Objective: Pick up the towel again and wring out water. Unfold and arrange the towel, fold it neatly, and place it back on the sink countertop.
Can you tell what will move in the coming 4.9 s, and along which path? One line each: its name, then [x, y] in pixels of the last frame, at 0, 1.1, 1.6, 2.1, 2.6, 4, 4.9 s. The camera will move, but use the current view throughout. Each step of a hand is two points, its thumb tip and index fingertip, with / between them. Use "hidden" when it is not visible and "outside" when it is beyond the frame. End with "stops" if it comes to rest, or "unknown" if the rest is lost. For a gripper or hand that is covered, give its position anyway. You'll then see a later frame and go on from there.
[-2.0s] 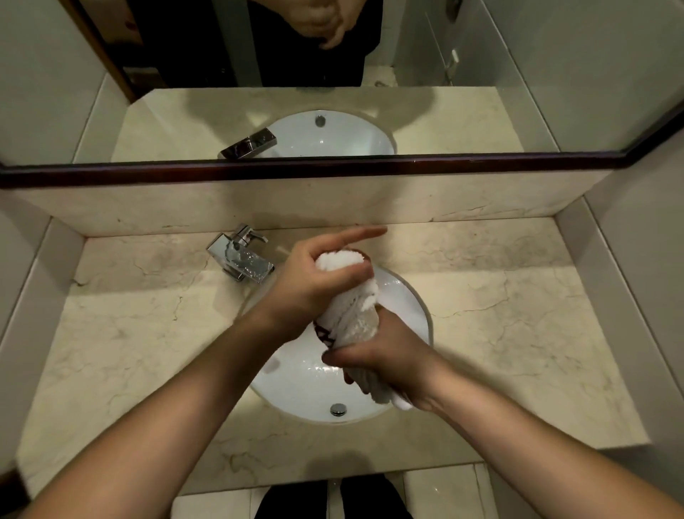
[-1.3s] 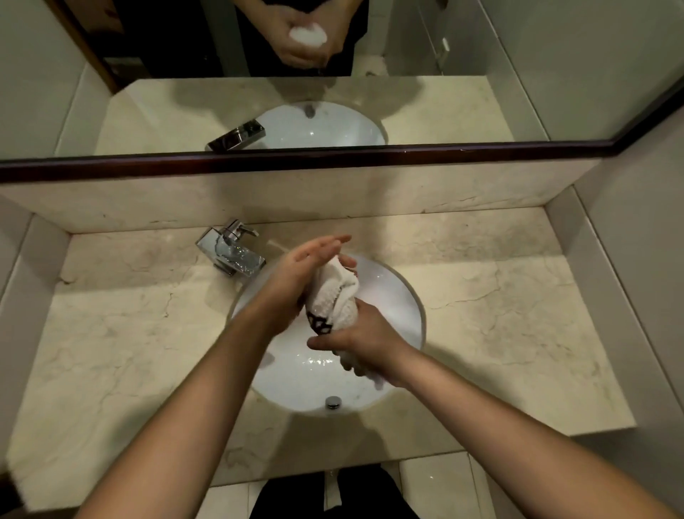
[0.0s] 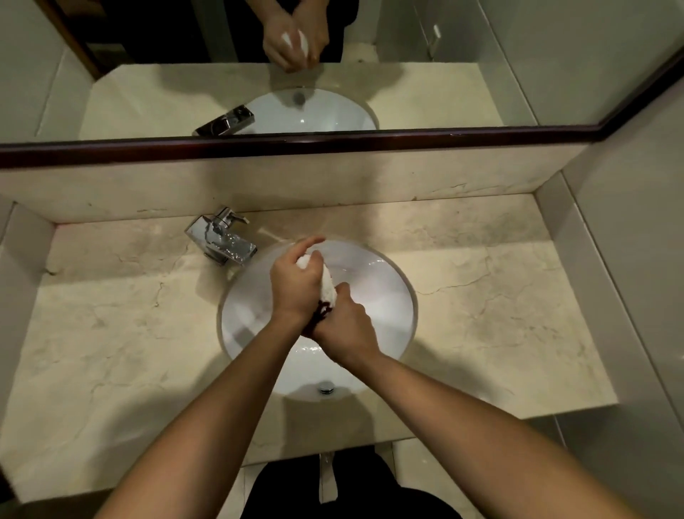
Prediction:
white towel with flower emblem: [324, 294] [324, 299] [324, 302] [325, 280] [328, 271] [419, 249] [414, 155]
left hand: [315, 257]/[326, 239] [333, 256]/[327, 255] [324, 265]/[329, 255] [313, 242]/[306, 242] [241, 190]/[286, 196] [283, 231]/[298, 254] [181, 186]/[183, 166]
right hand: [297, 321]/[325, 294] [309, 339]/[317, 309] [302, 337]/[323, 315] [319, 331]/[340, 285] [382, 265]/[367, 282] [556, 11]/[538, 79] outside

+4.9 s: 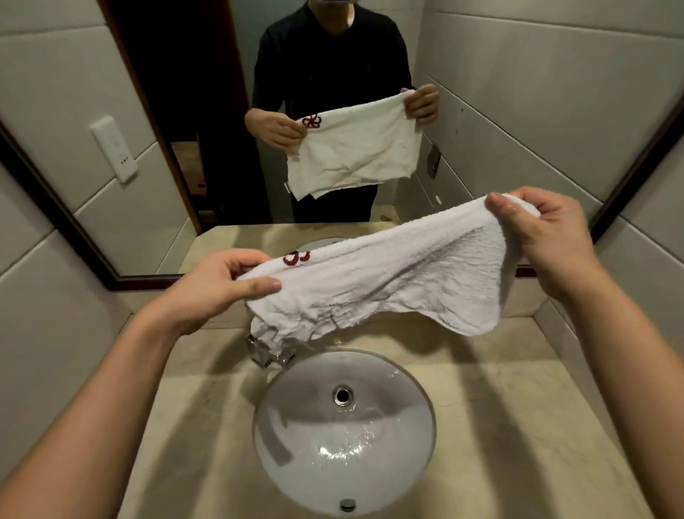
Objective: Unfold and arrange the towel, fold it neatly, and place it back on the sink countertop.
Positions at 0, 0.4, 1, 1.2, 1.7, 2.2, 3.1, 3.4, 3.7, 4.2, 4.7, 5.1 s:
white towel with flower emblem: [390, 280] [339, 344] [344, 298] [356, 288] [349, 310] [347, 299] [379, 262] [396, 267] [381, 282] [329, 334] [337, 337] [352, 310]
left hand: [290, 291]/[283, 285] [353, 247]/[360, 263] [327, 254]/[327, 237] [314, 246]/[317, 222] [295, 252]/[307, 235] [291, 255]/[305, 227] [317, 288]/[317, 270] [335, 341]/[331, 321] [285, 246]/[288, 254] [393, 178]/[368, 209] [282, 148]/[333, 184] [353, 283]/[347, 266]
right hand: [488, 197]/[496, 221] [382, 283]/[395, 266] [344, 286]/[350, 280] [399, 237]/[396, 237] [407, 207]/[410, 205] [407, 188]/[411, 192] [409, 164]/[394, 173] [430, 156]/[418, 172] [477, 202]/[458, 216] [366, 241]/[388, 190] [333, 225]/[335, 216] [367, 187]/[368, 207]

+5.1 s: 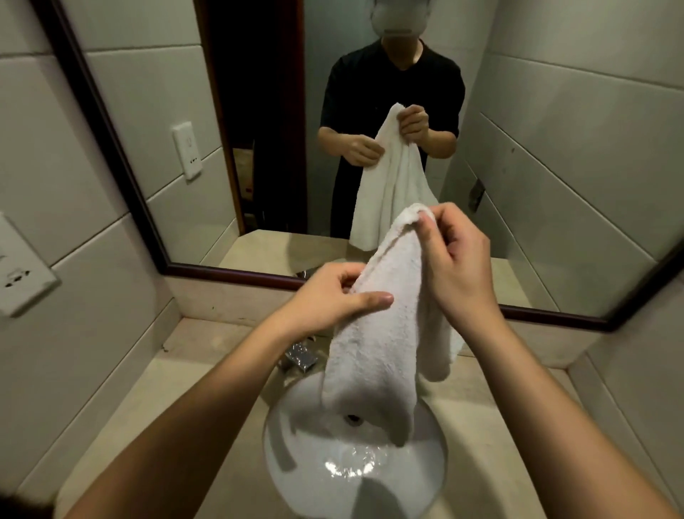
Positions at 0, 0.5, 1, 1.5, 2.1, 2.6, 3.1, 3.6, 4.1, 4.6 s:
white towel with flower emblem: [387, 326] [429, 319] [445, 288] [444, 302] [414, 292] [419, 298] [398, 309] [381, 330] [374, 317] [355, 307]
left hand: [391, 301]/[387, 284] [371, 285]/[350, 287] [329, 262]/[332, 269] [311, 261]/[316, 258] [309, 241]/[280, 251] [289, 214]/[268, 237] [355, 216]/[354, 239] [385, 225]/[394, 250] [354, 241]/[375, 243] [337, 223]/[358, 228]
right hand: [419, 213]/[417, 232] [525, 184]/[519, 212] [607, 158]/[598, 181] [612, 149]/[612, 185] [594, 190]/[582, 198] [591, 205]/[584, 211] [478, 212]/[473, 230] [414, 263]/[382, 245] [415, 261]/[407, 229] [383, 271]/[368, 280]

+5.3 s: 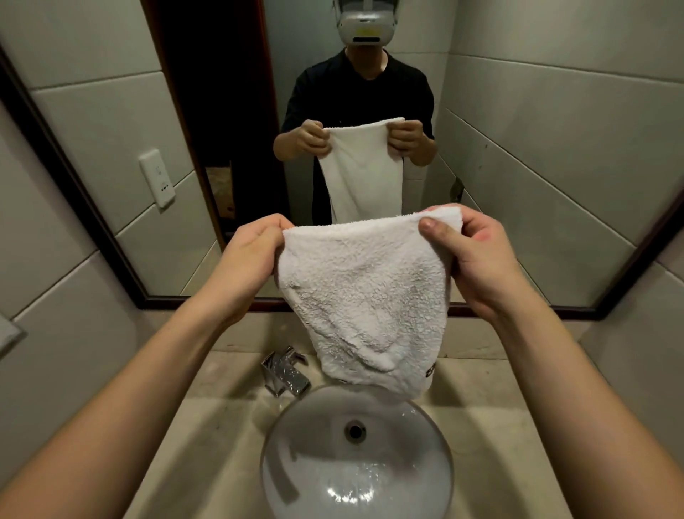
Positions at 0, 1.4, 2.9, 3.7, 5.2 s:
white towel with flower emblem: [369, 300] [404, 340] [384, 332] [370, 344] [175, 390]
left hand: [278, 241]/[293, 251] [327, 319]/[358, 313] [344, 334]/[325, 299] [319, 322]/[329, 311] [153, 357]/[155, 356]
right hand: [422, 225]/[422, 220] [468, 219]/[457, 223] [440, 282]/[443, 288] [436, 265]/[446, 285] [220, 369]/[231, 353]

